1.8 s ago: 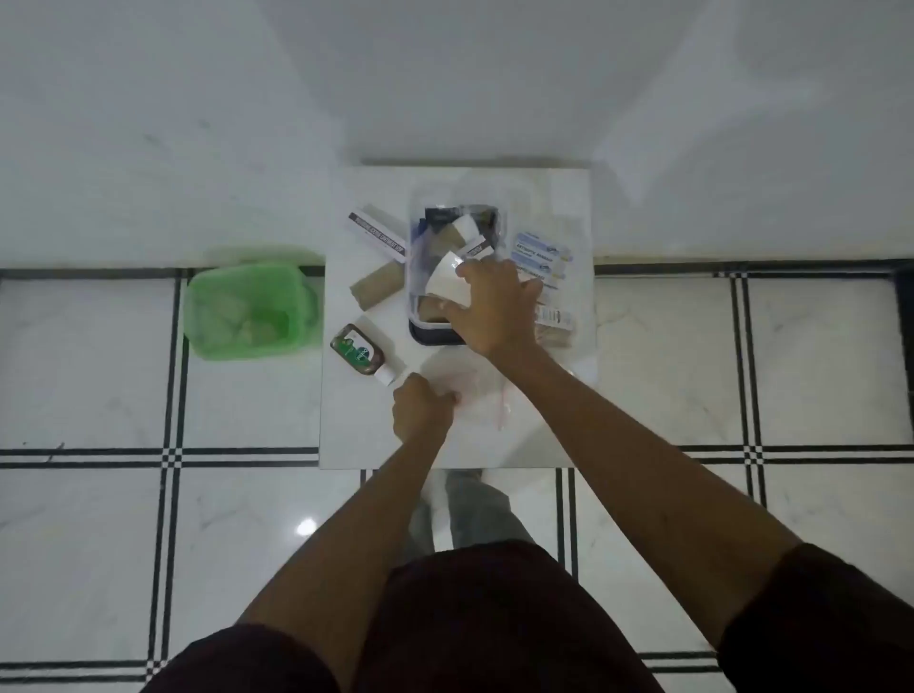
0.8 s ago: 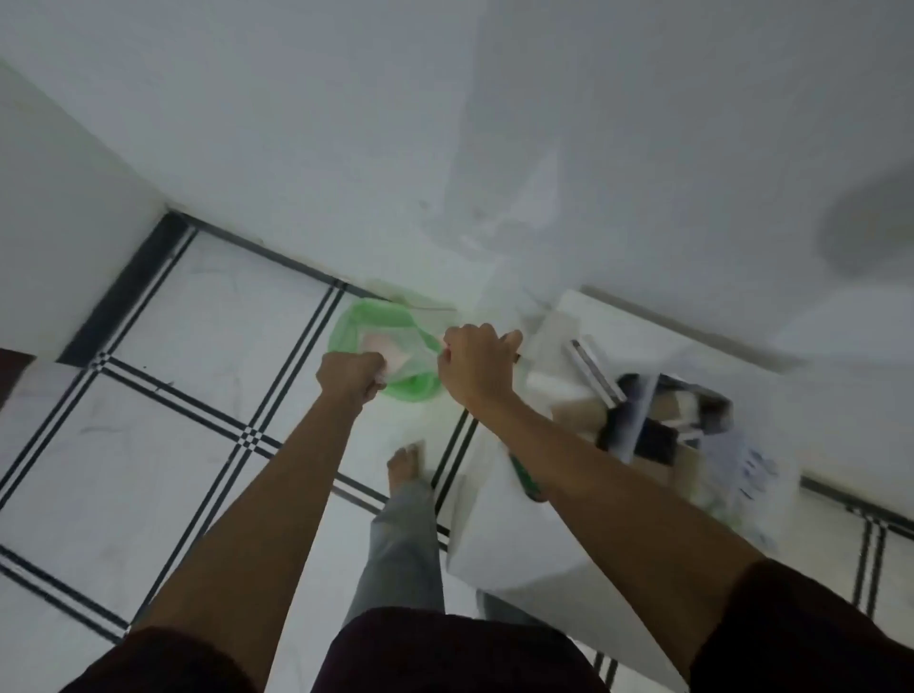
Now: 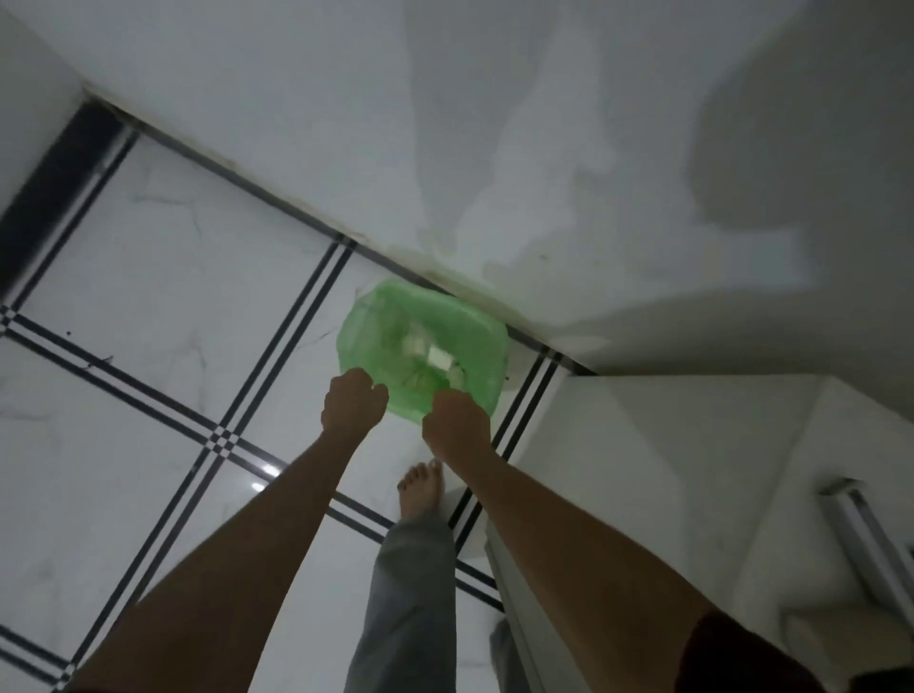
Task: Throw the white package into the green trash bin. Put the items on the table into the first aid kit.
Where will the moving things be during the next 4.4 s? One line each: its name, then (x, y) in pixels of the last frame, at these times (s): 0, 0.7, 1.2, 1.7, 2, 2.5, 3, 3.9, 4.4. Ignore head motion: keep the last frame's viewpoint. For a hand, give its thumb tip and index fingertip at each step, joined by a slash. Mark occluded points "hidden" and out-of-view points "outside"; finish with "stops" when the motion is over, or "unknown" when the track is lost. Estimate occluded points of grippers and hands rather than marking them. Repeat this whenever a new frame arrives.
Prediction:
tan bandage roll: (845, 643) (845, 643) (845, 643) (845, 643) (845, 643) (845, 643) (845, 643) (865, 630) outside
left hand: (379, 388)/(371, 391) outside outside outside outside outside outside (849, 667)/(820, 632) outside
right hand: (439, 411)/(442, 404) outside outside outside outside outside outside outside outside

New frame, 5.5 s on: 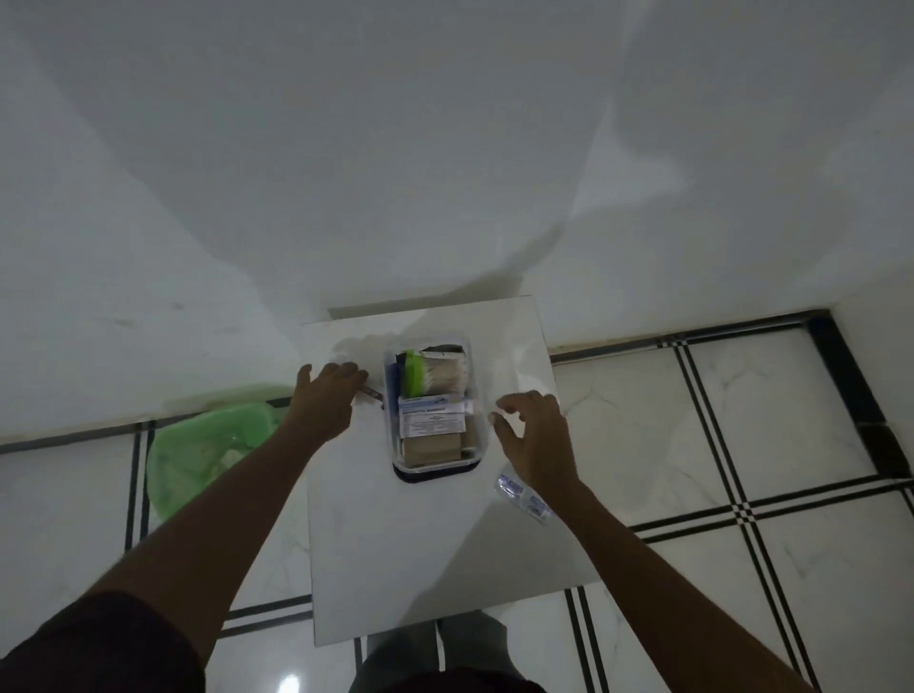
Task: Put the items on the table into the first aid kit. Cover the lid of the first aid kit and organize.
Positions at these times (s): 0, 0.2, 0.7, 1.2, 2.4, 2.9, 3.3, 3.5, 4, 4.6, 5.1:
long white ointment box: (366, 390) (355, 400) (365, 387) (410, 415) (385, 488) (385, 488) (385, 488) hidden hidden hidden hidden
silver pill strip: (523, 494) (520, 488) (513, 474) (523, 440) (412, 468) (412, 468) (412, 468) hidden hidden hidden hidden
clear first aid container: (433, 406) (433, 406) (433, 406) (433, 406) (407, 413) (388, 424) (417, 423) (428, 430) stops
black first aid lid: (437, 473) (437, 473) (437, 473) (437, 473) (462, 417) (458, 401) (448, 386) (438, 419) (432, 417) stops
left hand: (338, 406)/(357, 376) (336, 430)/(328, 413) (375, 377)/(352, 376) (408, 391)/(382, 378) (359, 431)/(352, 433) (341, 448)/(335, 449) (386, 437)/(381, 438) (375, 415)/(384, 422) (390, 414)/(381, 401) (384, 419)/(384, 421) (389, 421)/(396, 442)
right hand: (495, 415)/(499, 407) (514, 468)/(525, 442) (500, 493)/(517, 472) (521, 418)/(527, 416) (480, 447)/(503, 460) (485, 432)/(490, 432) (434, 433)/(438, 424) (400, 493)/(406, 457) (476, 411)/(483, 415) (478, 408)/(482, 413) (469, 410)/(474, 416)

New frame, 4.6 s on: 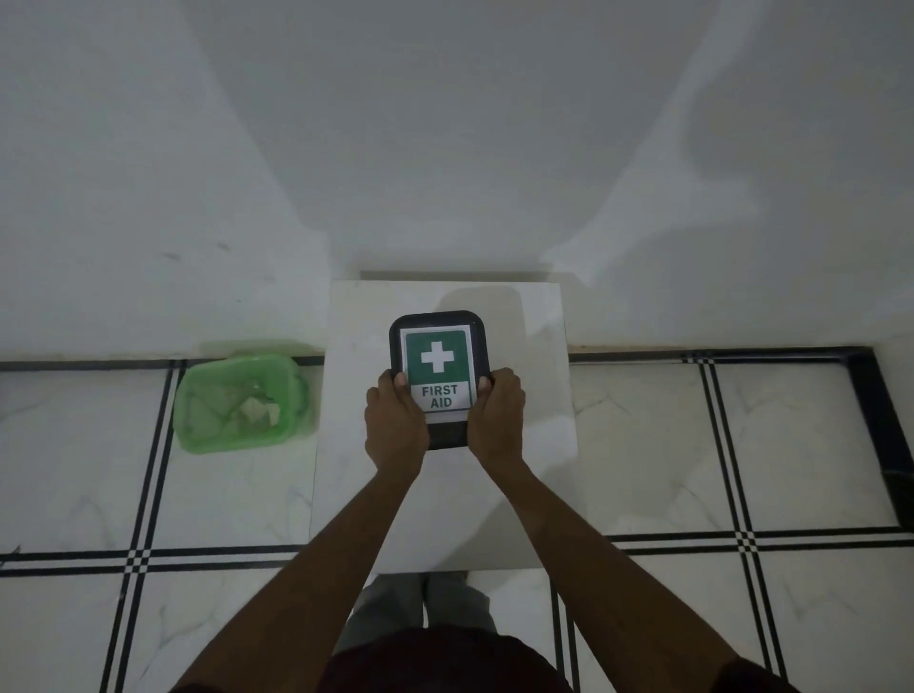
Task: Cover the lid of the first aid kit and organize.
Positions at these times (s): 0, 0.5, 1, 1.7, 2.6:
left hand: (396, 374)/(395, 378) (400, 378)/(404, 400) (386, 333)/(399, 353) (428, 349)/(401, 312) (418, 383)/(395, 346)
right hand: (487, 378)/(490, 385) (478, 379)/(482, 387) (487, 337)/(475, 366) (439, 351)/(465, 312) (457, 376)/(474, 342)

